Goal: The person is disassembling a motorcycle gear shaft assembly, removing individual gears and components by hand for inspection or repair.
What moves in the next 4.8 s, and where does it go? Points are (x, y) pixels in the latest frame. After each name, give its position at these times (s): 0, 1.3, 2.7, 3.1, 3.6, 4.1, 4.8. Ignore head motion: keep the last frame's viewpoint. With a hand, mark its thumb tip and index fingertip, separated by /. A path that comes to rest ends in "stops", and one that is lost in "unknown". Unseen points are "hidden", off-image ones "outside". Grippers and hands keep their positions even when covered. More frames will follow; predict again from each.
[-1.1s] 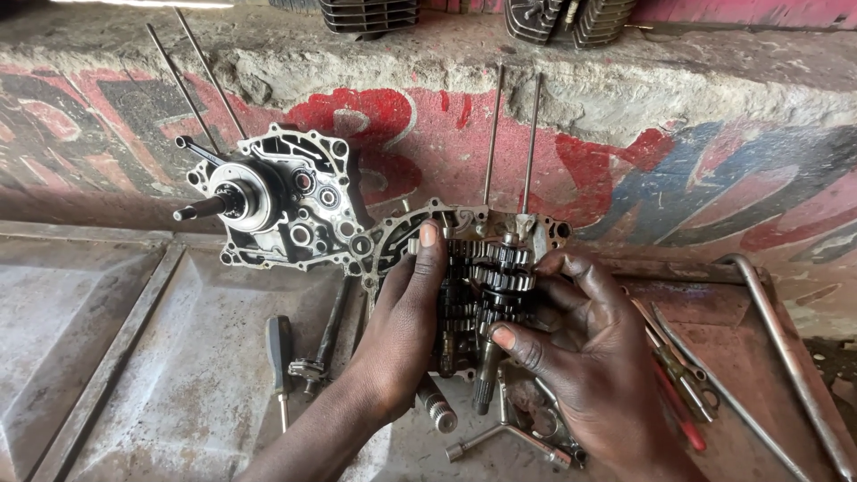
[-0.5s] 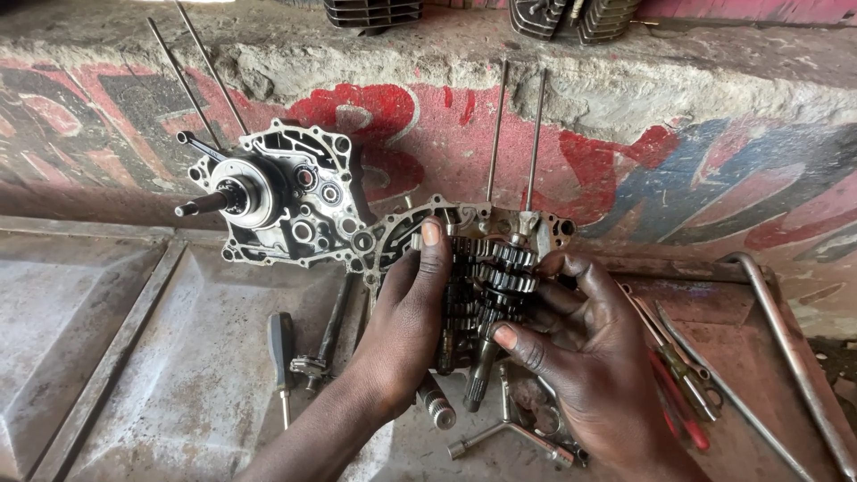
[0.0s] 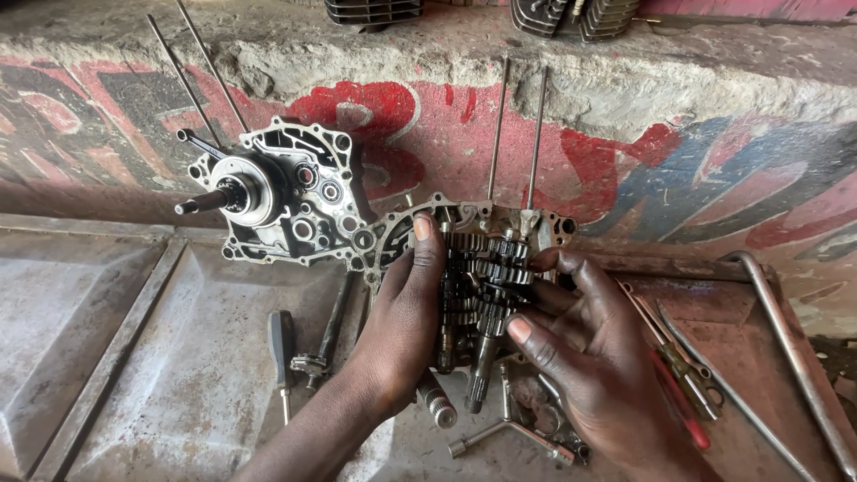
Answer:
gear shaft with large gears and short stub end: (457, 288) (453, 281) (429, 267) (447, 263) (444, 262) (450, 262) (444, 258)
gear shaft with long splined end: (499, 292) (497, 288) (507, 298) (515, 299) (515, 293) (522, 287) (511, 271)
left hand: (425, 216)/(475, 239) (421, 217)/(498, 258) (399, 216)/(470, 228) (413, 216)/(472, 225) (404, 215)/(467, 219) (403, 214)/(470, 218) (393, 214)/(462, 212)
right hand: (516, 324)/(532, 265) (494, 320)/(526, 264) (501, 331)/(490, 262) (504, 324)/(493, 261) (507, 325)/(509, 254) (512, 317)/(526, 250) (516, 296)/(510, 291)

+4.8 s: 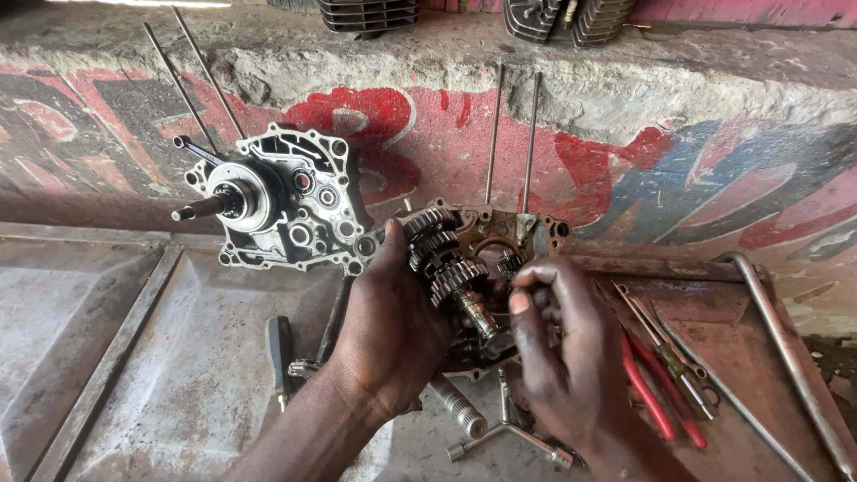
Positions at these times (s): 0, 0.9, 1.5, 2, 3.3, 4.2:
gear shaft with large gears and short stub end: (446, 262) (472, 265) (454, 297) (461, 300) (465, 299) (471, 290)
left hand: (395, 219)/(463, 217) (453, 259)/(474, 251) (472, 280)/(484, 245) (460, 270)/(486, 262) (467, 279)/(460, 280) (479, 298)/(481, 249)
right hand: (518, 300)/(512, 294) (516, 301)/(528, 279) (472, 340)/(491, 276) (497, 329)/(508, 289) (505, 326)/(506, 291) (501, 335)/(502, 251)

